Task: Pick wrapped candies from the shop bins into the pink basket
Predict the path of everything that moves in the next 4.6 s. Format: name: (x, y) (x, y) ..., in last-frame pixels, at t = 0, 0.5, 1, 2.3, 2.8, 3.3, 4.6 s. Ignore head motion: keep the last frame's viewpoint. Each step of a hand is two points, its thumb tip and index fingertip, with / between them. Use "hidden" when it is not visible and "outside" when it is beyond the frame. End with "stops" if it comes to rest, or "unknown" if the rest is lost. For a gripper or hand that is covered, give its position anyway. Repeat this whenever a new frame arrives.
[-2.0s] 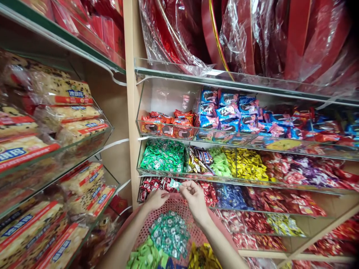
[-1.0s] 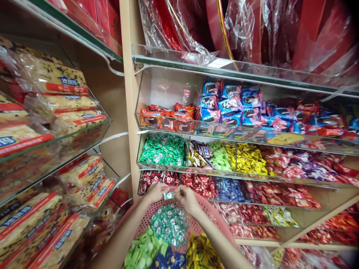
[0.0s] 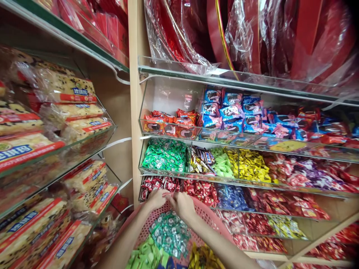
pink plastic basket: (175, 239) (176, 236) (174, 231) (176, 240) (175, 246) (175, 244) (174, 233)
green wrapped candy: hidden hidden hidden (171, 173) (174, 205) (170, 214) hidden
right hand: (171, 196)/(173, 203) (168, 159)/(162, 156) (155, 151)/(151, 152) (175, 176)/(176, 175) (178, 206)/(178, 204) (175, 217)/(172, 216) (164, 155)/(164, 153)

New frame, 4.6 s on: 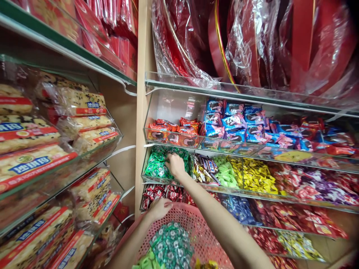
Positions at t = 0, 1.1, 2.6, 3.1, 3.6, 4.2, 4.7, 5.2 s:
pink plastic basket: (176, 247) (176, 248) (180, 258) (179, 256) (176, 251) (174, 244) (177, 249) (178, 258)
green wrapped candy: hidden hidden hidden hidden hidden hidden (170, 175) (177, 219)
right hand: (167, 163)/(167, 160) (184, 188)/(181, 190) (174, 240)/(166, 237) (175, 233)/(166, 229) (168, 186)/(169, 189) (165, 160)/(162, 162) (175, 173)/(176, 175) (183, 219)/(184, 220)

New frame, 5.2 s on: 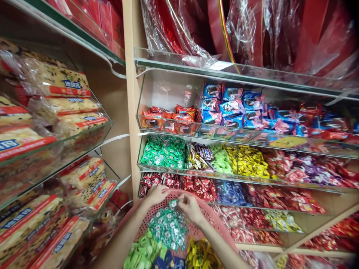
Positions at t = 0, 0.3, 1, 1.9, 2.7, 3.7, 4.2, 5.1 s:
pink plastic basket: (174, 237) (176, 238) (175, 230) (172, 217) (174, 225) (176, 231) (175, 235) (175, 227)
green wrapped candy: (173, 203) (170, 213) hidden hidden hidden hidden hidden hidden
green wrapped candy: hidden hidden hidden hidden (172, 172) (172, 190) hidden hidden
right hand: (179, 204)/(180, 204) (174, 212)/(175, 213) (173, 207)/(177, 215) (168, 147)/(167, 146) (176, 179)/(175, 182) (177, 196)/(171, 189) (177, 209)/(170, 207) (175, 149)/(173, 149)

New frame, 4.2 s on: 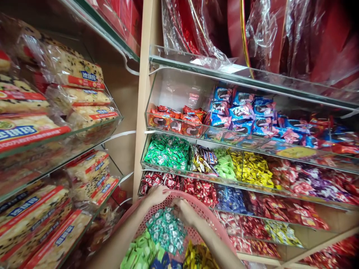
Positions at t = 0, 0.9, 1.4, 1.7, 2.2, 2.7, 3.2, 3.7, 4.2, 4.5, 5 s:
pink plastic basket: (173, 238) (173, 229) (172, 226) (171, 227) (172, 235) (171, 241) (171, 241) (172, 239) (173, 235) stops
green wrapped candy: hidden hidden hidden hidden (184, 170) (173, 207) hidden hidden hidden hidden hidden
right hand: (176, 211)/(169, 208) (179, 149)/(177, 149) (178, 150)/(175, 150) (177, 147)/(175, 147) (188, 172)/(191, 175) (180, 206)/(177, 206) (171, 210)/(166, 211) (166, 213)/(160, 211) (168, 209)/(161, 201) (171, 210)/(166, 209) (175, 208)/(170, 209)

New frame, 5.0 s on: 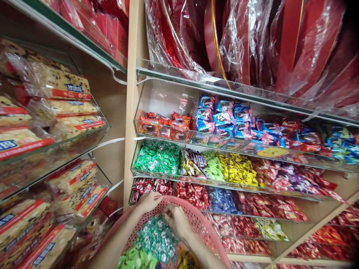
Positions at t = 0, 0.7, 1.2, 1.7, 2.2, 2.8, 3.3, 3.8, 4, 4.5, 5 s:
pink plastic basket: (165, 242) (165, 243) (165, 242) (165, 242) (165, 242) (165, 239) (165, 233) (165, 233) (166, 240) (165, 247) (167, 246)
right hand: (167, 215)/(163, 216) (166, 217)/(162, 218) (166, 218)/(162, 219) (166, 220)/(162, 221) (166, 222)/(161, 223) (159, 187)/(160, 193) (173, 152)/(172, 154) (174, 154)/(172, 155) (168, 176)/(169, 184) (172, 218)/(172, 223) unknown

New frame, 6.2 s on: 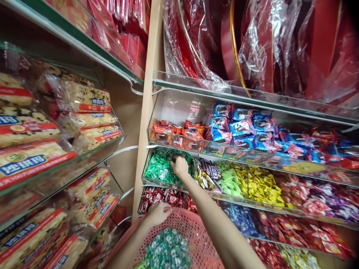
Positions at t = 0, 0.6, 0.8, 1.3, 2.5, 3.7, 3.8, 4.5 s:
pink plastic basket: (173, 250) (176, 260) (175, 263) (173, 268) (174, 257) (175, 261) (174, 262) outside
green wrapped candy: hidden (174, 194) (180, 200) (182, 210) hidden hidden hidden hidden
green wrapped candy: hidden hidden hidden hidden hidden (175, 180) (180, 190) (171, 231)
right hand: (172, 161)/(173, 159) (178, 197)/(177, 197) (186, 205)/(183, 204) (185, 214)/(186, 208) (167, 211)/(167, 217) (180, 178)/(182, 177) (183, 188)/(184, 183) (173, 229)/(174, 229)

